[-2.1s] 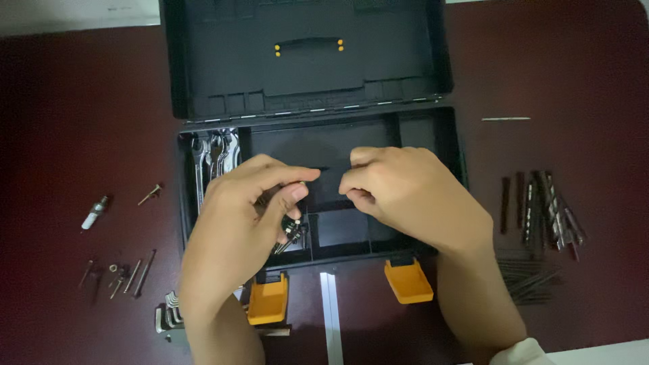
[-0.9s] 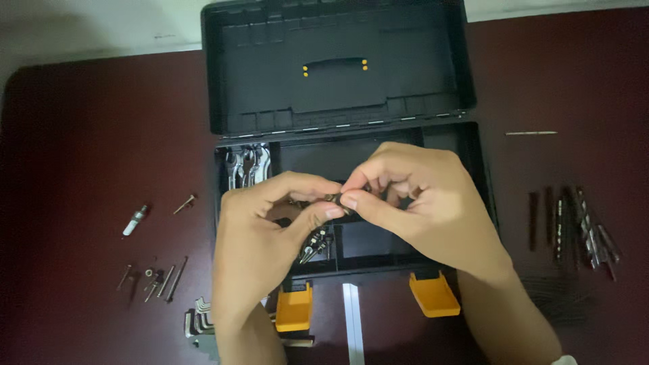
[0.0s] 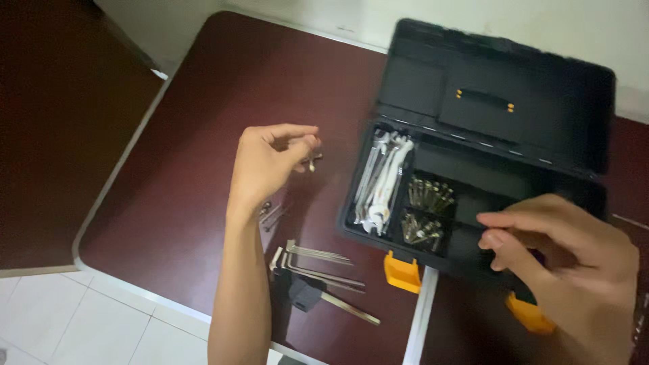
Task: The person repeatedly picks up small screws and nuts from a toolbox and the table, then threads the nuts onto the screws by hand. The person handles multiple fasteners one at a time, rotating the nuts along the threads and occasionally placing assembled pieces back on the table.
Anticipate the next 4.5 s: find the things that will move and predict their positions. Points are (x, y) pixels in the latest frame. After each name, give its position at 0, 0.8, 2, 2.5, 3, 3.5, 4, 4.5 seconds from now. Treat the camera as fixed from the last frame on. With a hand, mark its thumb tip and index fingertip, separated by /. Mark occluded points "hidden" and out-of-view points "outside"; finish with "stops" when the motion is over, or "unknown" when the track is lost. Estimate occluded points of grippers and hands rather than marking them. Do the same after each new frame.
brass hex-head screw: (311, 164) hidden (309, 148) (303, 142) (305, 144) (307, 147) (306, 143) (303, 145)
left hand: (311, 140)/(315, 130) (302, 149)/(305, 139) (301, 148)/(301, 145) (295, 144)/(295, 142) (295, 146)/(295, 144) (300, 150)/(299, 145) stops
right hand: (491, 238)/(489, 215) (456, 231)/(452, 211) (326, 141)/(325, 137) (320, 151)/(309, 131) (316, 148)/(300, 124) (320, 132)/(306, 122) (319, 123)/(313, 118) (317, 157)/(325, 147)

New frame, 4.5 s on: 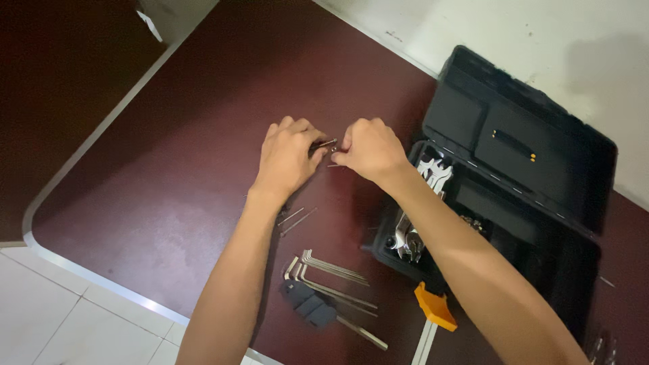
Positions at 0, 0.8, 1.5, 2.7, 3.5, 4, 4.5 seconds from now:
left hand: (324, 150)/(323, 139) (318, 142)/(321, 138) (319, 145)/(321, 143) (311, 145)/(325, 129) (295, 157)/(303, 142) (307, 166)/(319, 144) (468, 230)/(479, 221)
right hand: (338, 159)/(348, 151) (340, 155)/(343, 151) (343, 150)/(342, 144) (409, 154)/(407, 148) (441, 205)/(442, 194) (452, 217)/(452, 204) (513, 246)/(508, 235)

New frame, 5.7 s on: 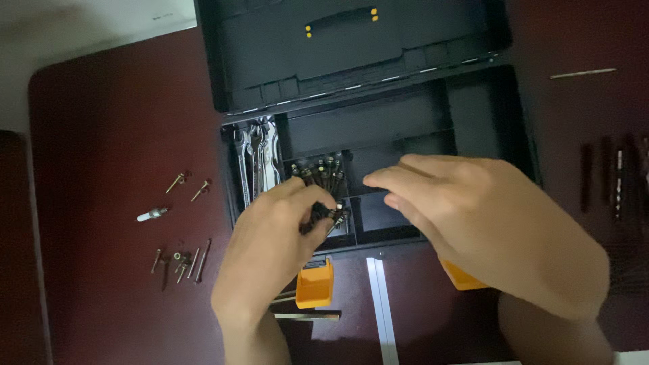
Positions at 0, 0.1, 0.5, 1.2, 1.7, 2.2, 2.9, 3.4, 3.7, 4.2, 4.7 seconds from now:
brass hex-head screw: hidden hidden hidden hidden (317, 201) (339, 205) (326, 210) (345, 210) (346, 211) (348, 205) (348, 205)
left hand: (329, 225)/(331, 203) (338, 229)/(337, 209) (340, 233)/(336, 215) (337, 230)/(332, 220) (315, 209)/(320, 185) (319, 218)/(311, 191) (317, 218)/(308, 189) (324, 221)/(315, 192) (324, 218)/(319, 189) (321, 215)/(316, 187) (320, 214)/(316, 192)
right hand: (392, 211)/(382, 183) (387, 213)/(379, 185) (383, 218)/(378, 187) (383, 208)/(373, 182) (373, 222)/(366, 186) (344, 215)/(342, 188) (351, 218)/(350, 198) (342, 225)/(345, 199) (334, 232)/(330, 197) (338, 232)/(332, 190) (338, 240)/(347, 196)

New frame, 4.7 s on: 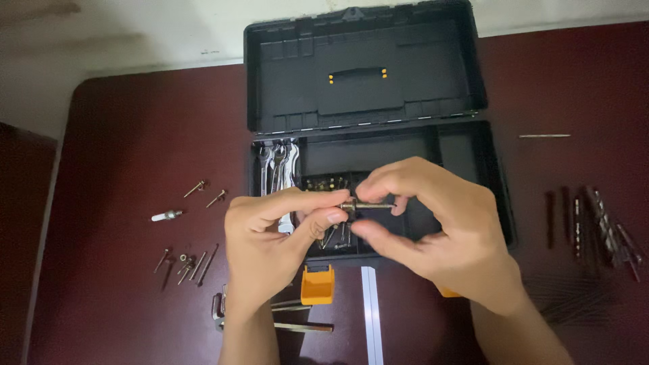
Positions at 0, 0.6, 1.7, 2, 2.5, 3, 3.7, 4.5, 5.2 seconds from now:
brass hex-head screw: (366, 206) (350, 209) (354, 213) (359, 209) (359, 212) (358, 211) (343, 212) stops
left hand: (342, 212)/(342, 192) (341, 213)/(338, 193) (338, 216)/(335, 196) (333, 215)/(331, 192) (333, 216)/(330, 196) (331, 215)/(327, 194) stops
right hand: (358, 227)/(370, 191) (354, 222)/(362, 199) (351, 220)/(355, 202) (353, 240)/(364, 180) (354, 239)/(361, 187) (356, 238)/(365, 188) (351, 221)/(352, 205) (356, 219)/(360, 204) (352, 221)/(362, 198)

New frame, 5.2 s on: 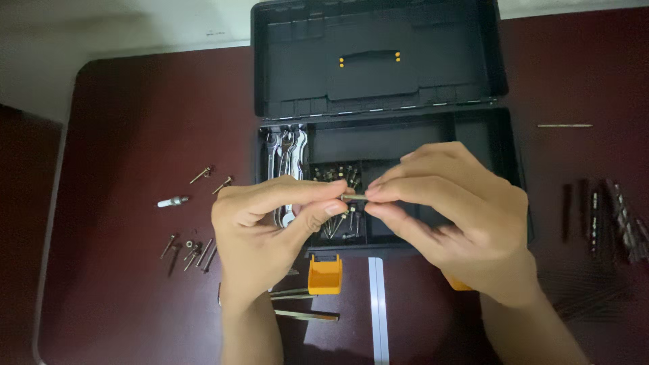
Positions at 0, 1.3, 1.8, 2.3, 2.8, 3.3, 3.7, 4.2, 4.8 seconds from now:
brass hex-head screw: (354, 198) (355, 197) (353, 197) (358, 195) (352, 193) (353, 192) (356, 188) (354, 207) (323, 209)
left hand: (340, 204)/(335, 181) (339, 203)/(333, 180) (337, 204)/(330, 180) (333, 201)/(328, 178) (332, 200)/(325, 178) (331, 199)/(320, 177) (338, 211)/(332, 175) (352, 221)/(349, 197) (309, 223)/(312, 192)
right hand: (365, 211)/(377, 188) (368, 206)/(371, 185) (369, 210)/(374, 185) (366, 209)/(371, 174) (370, 207)/(376, 185) (378, 200)/(387, 179) (374, 215)/(381, 183) (373, 207)/(376, 189) (345, 218)/(346, 194)

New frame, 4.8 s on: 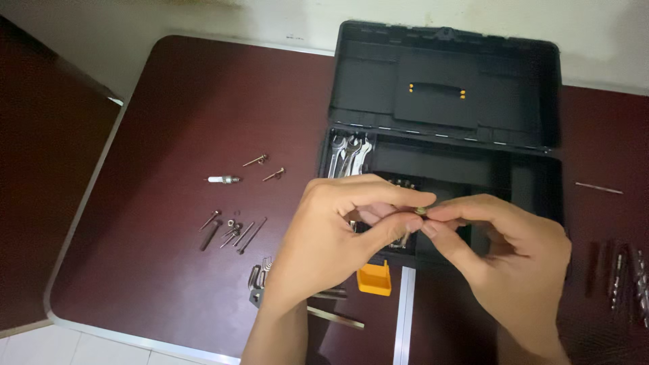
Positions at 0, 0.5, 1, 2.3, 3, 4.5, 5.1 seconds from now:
brass hex-head screw: (421, 212) (359, 191) (222, 140) (236, 146) (239, 145) (248, 143) (248, 143)
left hand: (416, 220)/(428, 193) (339, 203)/(342, 177) (216, 156)/(210, 136) (234, 148)/(231, 145) (236, 146)/(235, 144) (385, 227)/(382, 220) (384, 228)/(385, 217)
right hand: (429, 226)/(438, 204) (367, 202)/(376, 172) (232, 150)/(229, 132) (249, 134)/(247, 139) (253, 131)/(251, 137) (422, 232)/(425, 222) (433, 237)/(432, 222)

